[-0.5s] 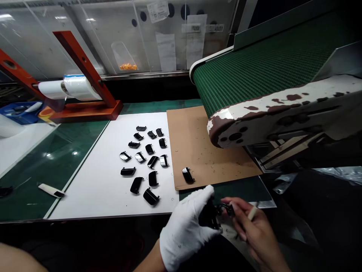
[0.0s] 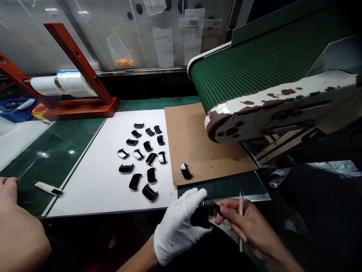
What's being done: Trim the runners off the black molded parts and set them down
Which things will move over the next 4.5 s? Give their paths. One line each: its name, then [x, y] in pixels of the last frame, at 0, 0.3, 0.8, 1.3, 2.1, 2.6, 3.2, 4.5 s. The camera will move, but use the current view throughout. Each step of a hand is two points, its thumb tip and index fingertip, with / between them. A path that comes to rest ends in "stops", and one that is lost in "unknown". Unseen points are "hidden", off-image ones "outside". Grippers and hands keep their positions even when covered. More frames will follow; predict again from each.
glossy black molded part: [202, 215] [205, 231] [210, 218] [211, 214] [212, 207] [217, 204] [223, 207] [219, 211]
cream-handled trimming knife: [241, 219] [235, 222] [243, 216] [232, 228] [319, 239] [305, 242] [271, 233] [250, 207]
small black plastic runner: [218, 210] [216, 221] [219, 214] [241, 211] [279, 208] hidden hidden hidden
left hand: [207, 226]/[206, 192] [218, 245]/[208, 205] [212, 223]/[218, 203] [143, 206]/[148, 196] [111, 200]/[112, 184] [224, 212]/[220, 179] [224, 220]/[211, 179] [237, 243]/[210, 174]
right hand: [217, 204]/[214, 208] [216, 216]/[210, 223] [223, 211]/[222, 218] [239, 235]/[226, 234] [293, 213]/[290, 210] [258, 224]/[254, 213] [236, 215]/[230, 217] [253, 208]/[240, 211]

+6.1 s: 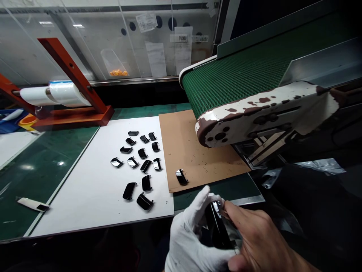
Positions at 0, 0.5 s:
left hand: [243, 256]/[209, 189] [241, 249]/[207, 190]
right hand: outside/[220, 223] [231, 267]/[219, 225]

